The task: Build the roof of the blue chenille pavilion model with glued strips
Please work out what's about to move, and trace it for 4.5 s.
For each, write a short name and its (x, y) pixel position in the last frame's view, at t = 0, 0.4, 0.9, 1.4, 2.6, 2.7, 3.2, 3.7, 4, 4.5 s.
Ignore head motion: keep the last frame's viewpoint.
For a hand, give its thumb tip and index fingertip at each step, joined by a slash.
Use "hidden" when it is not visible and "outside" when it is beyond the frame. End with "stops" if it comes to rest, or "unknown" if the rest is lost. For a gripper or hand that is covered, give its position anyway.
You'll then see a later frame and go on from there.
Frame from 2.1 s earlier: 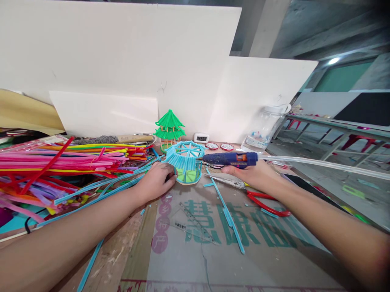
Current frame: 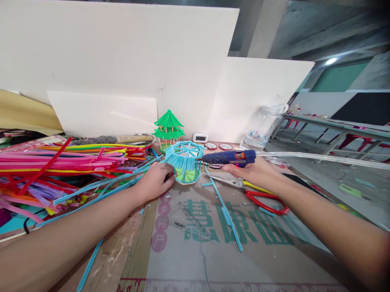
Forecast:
dark blue hot glue gun: (230, 158) (229, 158) (229, 160) (229, 159) (231, 157) (231, 158) (235, 140) (212, 147) stops
right hand: (220, 165)/(217, 160) (220, 167)/(214, 158) (220, 167)/(214, 159) (220, 167)/(215, 159) (220, 165)/(218, 157) (220, 166)/(218, 157) (225, 146)/(225, 151) (208, 151)/(211, 154) (219, 157)/(220, 153) (214, 183)/(209, 183)

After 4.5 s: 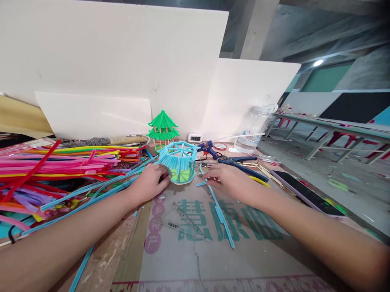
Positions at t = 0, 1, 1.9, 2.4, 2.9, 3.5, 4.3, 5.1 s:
short blue chenille strip: (202, 184) (193, 161) (190, 163) (191, 163) (189, 163) (190, 162) (190, 162) hidden
right hand: (207, 182)/(203, 183) (194, 161)/(196, 166) (189, 165)/(192, 172) (190, 164)/(191, 174) (187, 165)/(189, 174) (193, 167)/(195, 161) (191, 169)/(188, 156) (187, 172)/(187, 154)

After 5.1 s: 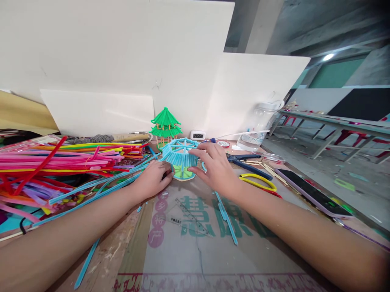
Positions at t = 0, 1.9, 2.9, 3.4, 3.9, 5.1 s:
blue chenille pavilion model: (182, 158) (190, 165) (179, 163) (179, 162) (182, 162) (181, 159)
left hand: (173, 173)/(170, 178) (182, 191)/(183, 185) (165, 168)/(165, 173) (165, 168)/(167, 170) (167, 171)/(170, 169) (158, 168)/(164, 166)

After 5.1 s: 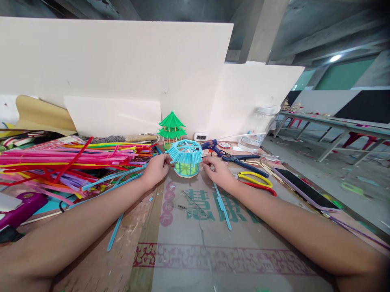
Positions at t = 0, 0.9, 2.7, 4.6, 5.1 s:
left hand: (165, 165)/(171, 163) (175, 165)/(174, 167) (171, 165)/(171, 167) stops
right hand: (204, 165)/(199, 164) (212, 159)/(210, 161) (211, 152)/(211, 150) unknown

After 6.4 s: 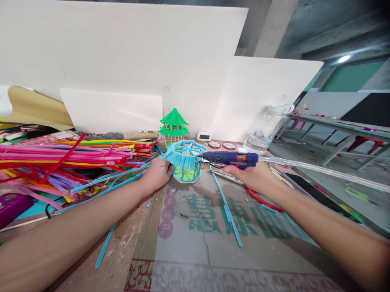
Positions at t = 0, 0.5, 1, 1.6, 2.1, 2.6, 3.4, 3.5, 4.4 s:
dark blue hot glue gun: (232, 159) (232, 159) (231, 161) (231, 159) (232, 160) (232, 161) (242, 151) (244, 150) (232, 159)
right hand: (221, 166)/(218, 156) (221, 166)/(225, 170) (220, 167)/(218, 163) (221, 165)/(223, 166) (221, 167)/(218, 157) (221, 169)/(218, 160) unknown

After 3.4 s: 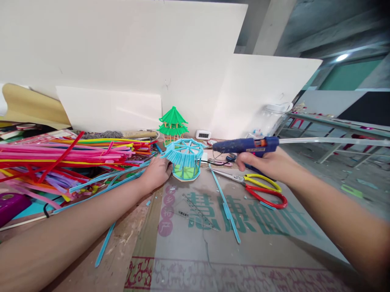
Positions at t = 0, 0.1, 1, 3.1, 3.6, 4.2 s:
dark blue hot glue gun: (242, 149) (243, 147) (232, 157) (209, 142) (211, 142) (214, 143)

